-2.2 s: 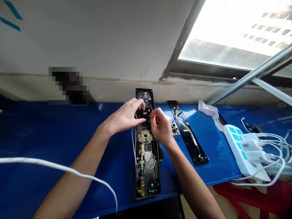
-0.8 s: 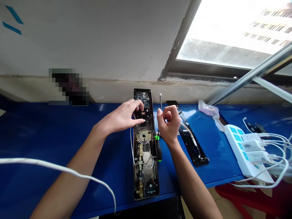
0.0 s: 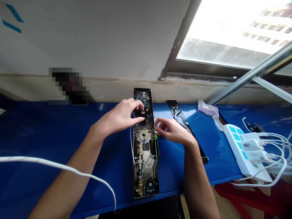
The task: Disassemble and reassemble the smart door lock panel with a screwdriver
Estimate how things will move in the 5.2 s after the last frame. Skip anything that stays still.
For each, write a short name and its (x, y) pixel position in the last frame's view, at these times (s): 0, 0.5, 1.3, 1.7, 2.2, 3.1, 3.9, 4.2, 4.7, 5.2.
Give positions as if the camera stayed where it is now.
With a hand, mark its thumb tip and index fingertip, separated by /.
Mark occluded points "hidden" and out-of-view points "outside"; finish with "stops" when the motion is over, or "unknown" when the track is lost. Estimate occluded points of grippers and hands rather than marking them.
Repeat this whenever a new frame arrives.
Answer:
green and black screwdriver: (156, 141) (157, 139) (157, 136) (158, 128) (175, 115) (180, 96) (160, 101) (161, 101) (164, 100) (164, 105)
left hand: (144, 118)/(143, 112) (143, 119)/(143, 114) (146, 123)/(148, 117) (145, 122)/(147, 116) (143, 119)/(143, 115) (146, 117)/(153, 115) (147, 121)/(152, 124) (146, 121)/(153, 123) (139, 117)/(142, 102) (137, 122)/(142, 112)
right hand: (157, 130)/(157, 130) (155, 137)/(156, 133) (154, 131)/(151, 129) (155, 130)/(154, 127) (167, 111)/(165, 105) (173, 100)/(179, 77) (158, 102)/(155, 88) (159, 104)/(154, 88) (153, 101)/(158, 96) (155, 105)/(157, 105)

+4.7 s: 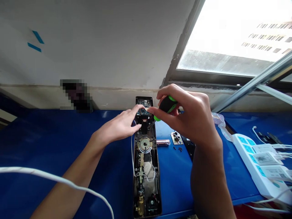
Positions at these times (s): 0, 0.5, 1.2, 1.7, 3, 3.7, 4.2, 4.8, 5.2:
green and black screwdriver: (163, 109) (164, 114) (167, 120) (174, 122) (174, 119) (170, 121) (170, 119) stops
left hand: (141, 125)/(144, 110) (138, 130)/(144, 120) (140, 133)/(145, 122) (140, 135)/(146, 124) (146, 129)/(149, 121) (150, 133)/(153, 130) (150, 133)/(151, 132) (150, 134)/(150, 132) (147, 134)/(149, 135)
right hand: (153, 110)/(158, 105) (155, 114)/(157, 113) (159, 115)/(158, 116) (169, 122)/(161, 114) (164, 120)/(160, 105) (169, 120)/(156, 98) (167, 123)/(154, 97) (165, 121)/(156, 97) (165, 119)/(158, 99)

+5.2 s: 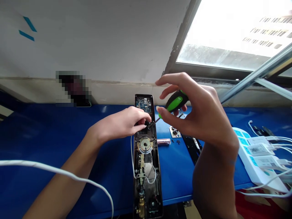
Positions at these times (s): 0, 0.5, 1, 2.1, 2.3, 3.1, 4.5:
green and black screwdriver: (170, 107) (170, 108) (169, 108) (192, 103) (203, 103) (215, 117) (158, 99)
left hand: (146, 126)/(148, 128) (142, 127)/(149, 126) (142, 128)/(148, 126) (149, 127)/(144, 131) (152, 127)/(150, 132) (169, 130)/(172, 133) (135, 131)/(139, 125)
right hand: (163, 109)/(156, 88) (164, 109)/(157, 94) (166, 112)/(156, 93) (187, 106)/(189, 88) (198, 108)/(198, 84) (210, 118)/(203, 104) (154, 104)/(154, 83)

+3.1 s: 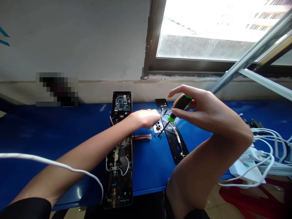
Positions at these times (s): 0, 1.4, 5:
green and black screwdriver: (177, 111) (104, 97) (105, 110)
left hand: (148, 126)/(151, 128) (107, 128)/(114, 123) (109, 132)/(114, 120)
right hand: (172, 112)/(168, 99) (104, 102)/(96, 82) (104, 114)/(98, 105)

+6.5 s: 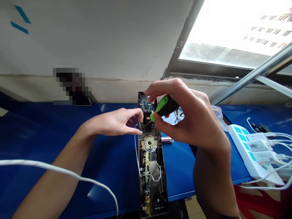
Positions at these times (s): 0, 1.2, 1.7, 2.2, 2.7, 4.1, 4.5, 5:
green and black screwdriver: (161, 111) (163, 110) (163, 110) (163, 111) (163, 110) (164, 108) (183, 101) (219, 101)
left hand: (143, 134)/(143, 123) (143, 133)/(143, 124) (144, 133)/(143, 124) (144, 134)/(143, 124) (142, 133)/(142, 123) (141, 133)/(141, 124) (149, 131)/(149, 125) (149, 129)/(151, 132)
right hand: (159, 116)/(148, 98) (158, 111)/(152, 100) (159, 111)/(154, 101) (161, 113)/(151, 100) (162, 111)/(151, 97) (163, 114)/(153, 91) (178, 107)/(184, 85) (209, 105)/(224, 80)

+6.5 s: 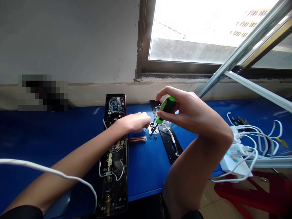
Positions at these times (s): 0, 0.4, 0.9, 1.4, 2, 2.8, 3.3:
green and black screwdriver: (163, 114) (147, 104) (119, 98) (115, 100) (110, 100) (113, 100) (110, 102)
left hand: (140, 128)/(145, 130) (122, 116)/(127, 116) (113, 123)/(120, 116) (116, 126)/(123, 119) (116, 125)/(123, 119) (115, 123)/(122, 117) (116, 121)/(115, 104)
right hand: (161, 114)/(157, 103) (144, 104)/(144, 87) (118, 100)/(114, 89) (109, 100)/(111, 92) (98, 96)/(110, 94) (108, 100)/(105, 92) (103, 100)/(103, 95)

